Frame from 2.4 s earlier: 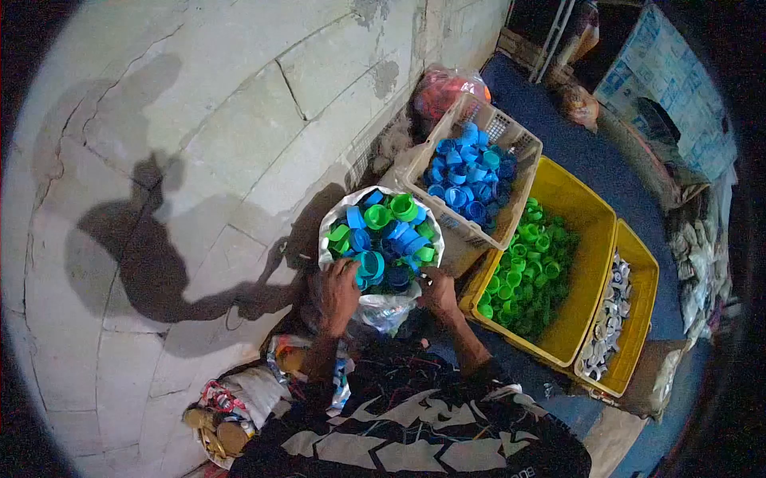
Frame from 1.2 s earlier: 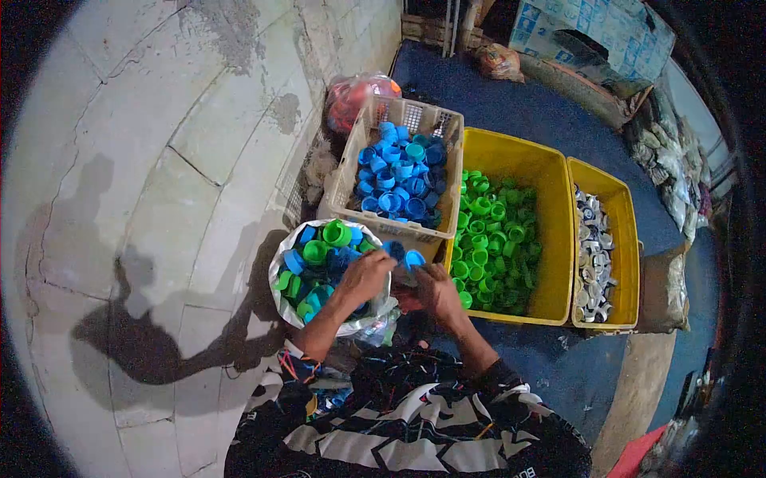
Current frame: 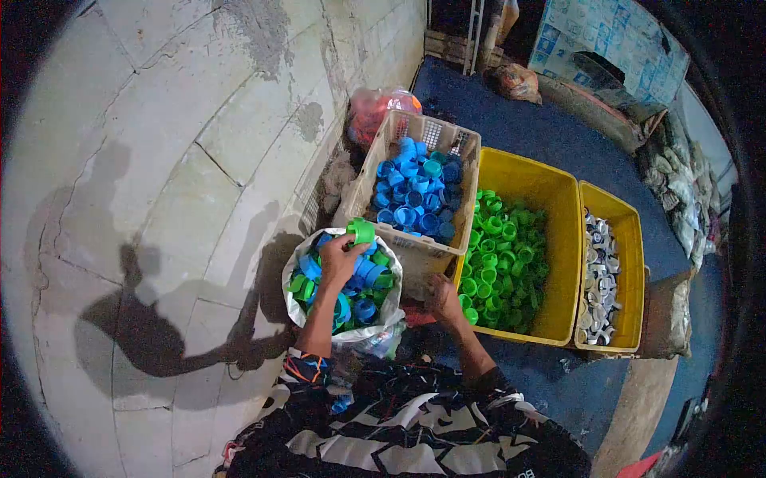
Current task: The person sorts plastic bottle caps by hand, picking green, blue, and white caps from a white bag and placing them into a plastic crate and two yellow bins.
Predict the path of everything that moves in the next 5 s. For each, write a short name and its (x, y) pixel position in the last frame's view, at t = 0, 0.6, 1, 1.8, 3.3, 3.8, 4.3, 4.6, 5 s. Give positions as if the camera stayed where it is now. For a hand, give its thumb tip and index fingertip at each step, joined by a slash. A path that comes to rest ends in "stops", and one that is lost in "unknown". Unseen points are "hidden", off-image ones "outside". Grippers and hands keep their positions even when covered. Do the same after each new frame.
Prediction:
green cap: (360, 231) (433, 287) (475, 309) hidden hidden hidden hidden hidden hidden
green cap: hidden (443, 290) (499, 326) hidden hidden hidden hidden hidden hidden
green cap: hidden hidden hidden hidden hidden (371, 299) (364, 325) (351, 338) (333, 340)
left hand: (368, 245)/(361, 238) (433, 304)/(431, 298) (472, 317)/(468, 312) (465, 284)/(462, 280) (360, 336)/(355, 333) (375, 325)/(355, 311) (371, 335)/(358, 318) (363, 347)/(348, 330) (344, 345)/(327, 333)
right hand: (427, 296)/(425, 278) (445, 294)/(440, 283) (511, 330)/(501, 326) (505, 302)/(502, 301) (392, 287)/(388, 273) (386, 306)/(385, 294) (378, 336)/(384, 327) (375, 333)/(377, 325) (380, 295)/(382, 289)

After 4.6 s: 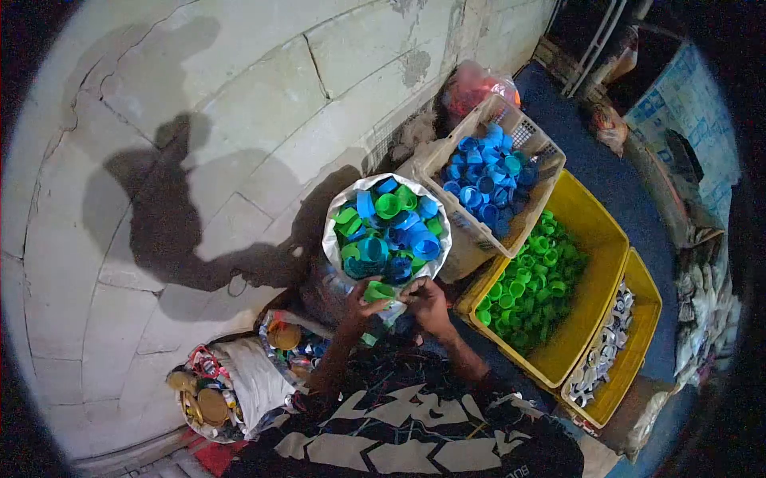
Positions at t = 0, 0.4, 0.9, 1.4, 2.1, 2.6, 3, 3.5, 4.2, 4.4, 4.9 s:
green cap: (378, 292) (361, 287) (359, 281) (420, 268) (572, 278) hidden hidden hidden hidden hidden hidden
green cap: (388, 206) (388, 206) (389, 208) (457, 248) hidden hidden hidden hidden hidden hidden hidden
bunch of blue caps: hidden hidden hidden hidden hidden hidden (401, 218) (427, 246) (386, 246) (369, 234) (431, 294)
blue cap: hidden hidden hidden hidden hidden hidden hidden (444, 254) (434, 259) (440, 263) (468, 270)
left hand: (386, 305)/(379, 283) (370, 297)/(357, 277) (367, 293)/(347, 272) (423, 284)/(414, 275) (563, 305)/(574, 270) (441, 246)/(445, 230) (423, 239)/(426, 232) (414, 242)/(411, 239) (387, 244)/(390, 235) (372, 234)/(369, 226) (440, 293)/(444, 279)
right hand: (404, 297)/(411, 290) (424, 262)/(428, 257) (390, 224)/(390, 213) (453, 274)/(452, 260) (567, 323)/(585, 314) (496, 327)/(506, 316) (481, 323)/(488, 310) (463, 299)/(472, 281) (428, 273)/(440, 249) (444, 277)/(452, 253) (495, 270)/(466, 262)

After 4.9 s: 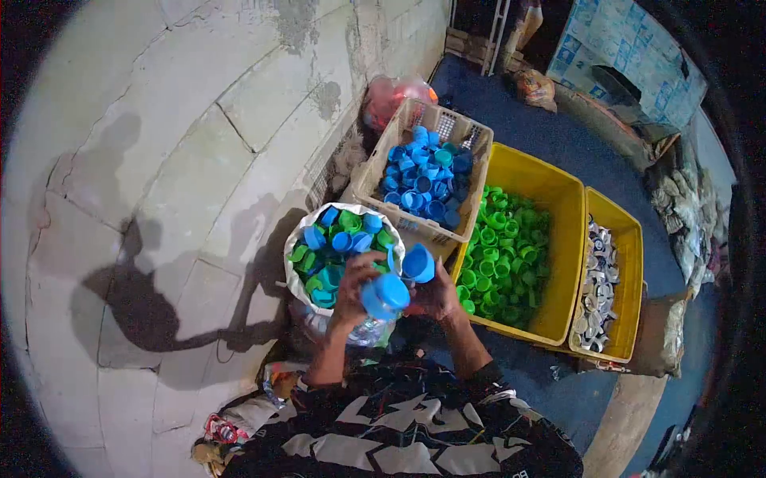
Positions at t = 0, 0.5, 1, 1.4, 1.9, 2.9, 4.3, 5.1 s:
bunch of blue caps: (384, 295) (365, 266) (374, 246) (410, 150) hidden hidden hidden hidden
blue cap: (418, 264) (426, 256) (444, 259) (466, 172) hidden hidden hidden hidden
green cap with tab: hidden hidden hidden hidden hidden (300, 258) (276, 255) (313, 259)
left hand: (393, 292)/(391, 278) (368, 269)/(362, 259) (374, 236)/(377, 233) (407, 159)/(409, 160) (331, 191)/(333, 195) (317, 304)/(308, 294) (283, 267)/(282, 264) (322, 276)/(316, 268)
right hand: (443, 255)/(414, 258) (446, 253)/(426, 248) (461, 258)/(445, 257) (477, 187)/(468, 192) (456, 250)/(454, 245) (352, 284)/(343, 276) (318, 286)/(310, 281) (387, 244)/(389, 242)

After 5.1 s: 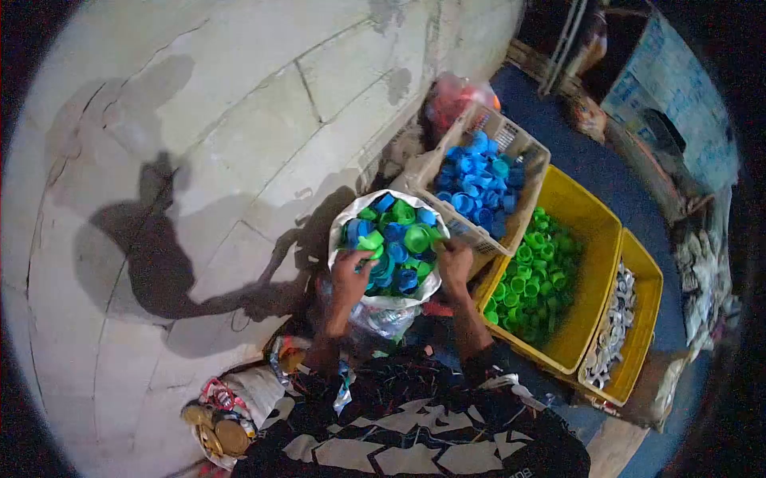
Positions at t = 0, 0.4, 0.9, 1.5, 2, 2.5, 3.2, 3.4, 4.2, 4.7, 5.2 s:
green cap with tab: (370, 244) (480, 294) hidden hidden hidden hidden hidden hidden hidden hidden hidden
green cap: (418, 239) (494, 311) hidden hidden hidden hidden hidden hidden hidden hidden hidden
teal cap: hidden (375, 263) (375, 263) (375, 263) (375, 263) (377, 261) (393, 260) (402, 259) (427, 226) (514, 173) hidden
teal cap: hidden hidden hidden hidden hidden hidden hidden (410, 266) (474, 282) (502, 196) (488, 216)
left hand: (374, 262)/(370, 254) (472, 306)/(475, 302) (531, 299)/(541, 282) (412, 262)/(409, 253) (394, 281)/(390, 279) (387, 279)/(384, 269) (398, 278)/(391, 274) (392, 270)/(388, 269) (418, 234)/(416, 236) (479, 181)/(473, 164) (389, 226)/(385, 220)
right hand: (440, 243)/(442, 242) (503, 324)/(499, 326) (551, 313)/(549, 311) (468, 286)/(472, 276) (424, 275)/(424, 258) (425, 279)/(425, 258) (405, 280)/(399, 242) (408, 283)/(411, 245) (475, 289)/(487, 273) (508, 218)/(516, 207) (475, 259)/(478, 249)

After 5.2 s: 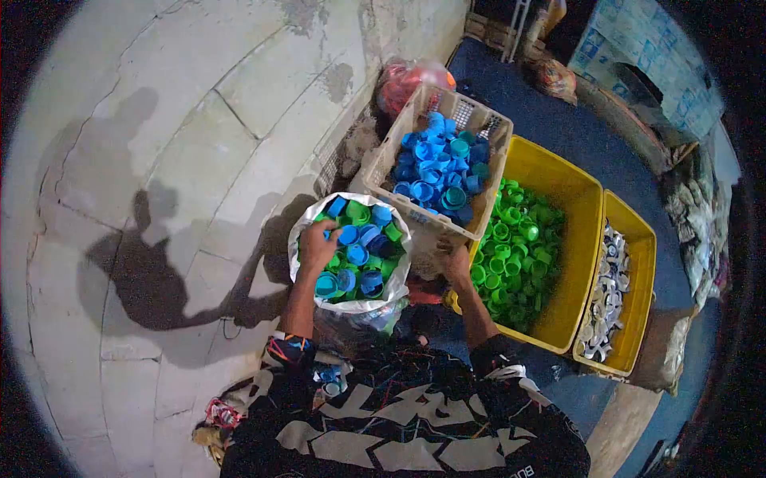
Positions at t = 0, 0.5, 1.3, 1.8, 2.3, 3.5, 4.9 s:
green cap: hidden hidden (314, 245) (308, 255) (347, 239) hidden hidden
green cap: hidden hidden hidden (351, 259) (373, 248) hidden hidden
left hand: (339, 231)/(334, 226) (324, 260)/(332, 258) (313, 261)/(310, 257) (309, 268)/(306, 267) (347, 256)/(343, 252) (473, 261)/(470, 258) (358, 278)/(355, 270)
right hand: (437, 250)/(440, 239) (385, 274)/(386, 261) (348, 293)/(354, 264) (350, 263)/(357, 244) (380, 242)/(378, 240) (513, 275)/(509, 272) (385, 274)/(388, 248)

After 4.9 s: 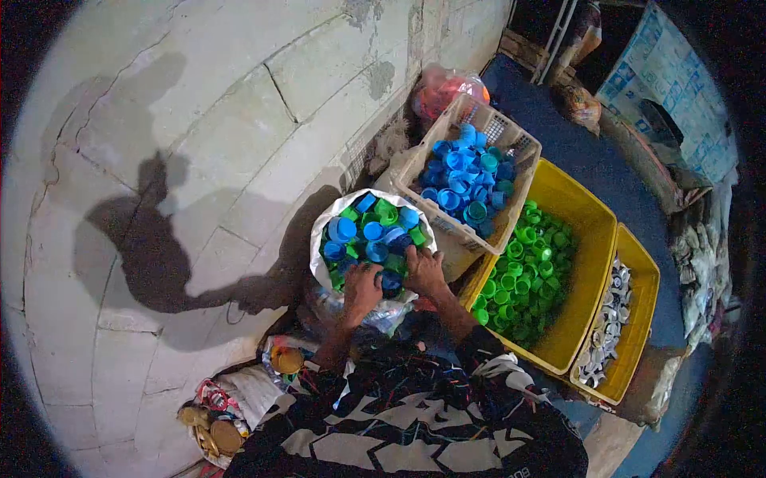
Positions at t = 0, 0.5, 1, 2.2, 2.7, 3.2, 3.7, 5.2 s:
green cap: hidden hidden hidden (442, 288) (439, 295) (442, 290) (424, 265) (448, 262)
green cap: hidden hidden hidden hidden hidden (389, 255) (391, 262) (404, 262)
left hand: (380, 277)/(378, 269) (388, 265)/(390, 257) (385, 272)/(378, 255) (395, 289)/(389, 267) (398, 272)/(390, 253) (399, 264)/(378, 246) (397, 271)/(383, 258) (412, 269)/(397, 246)
right hand: (406, 276)/(412, 251) (406, 275)/(403, 260) (405, 276)/(406, 255) (440, 298)/(446, 282) (436, 306)/(447, 293) (440, 302)/(447, 290) (422, 280)/(433, 272) (434, 274)/(452, 263)

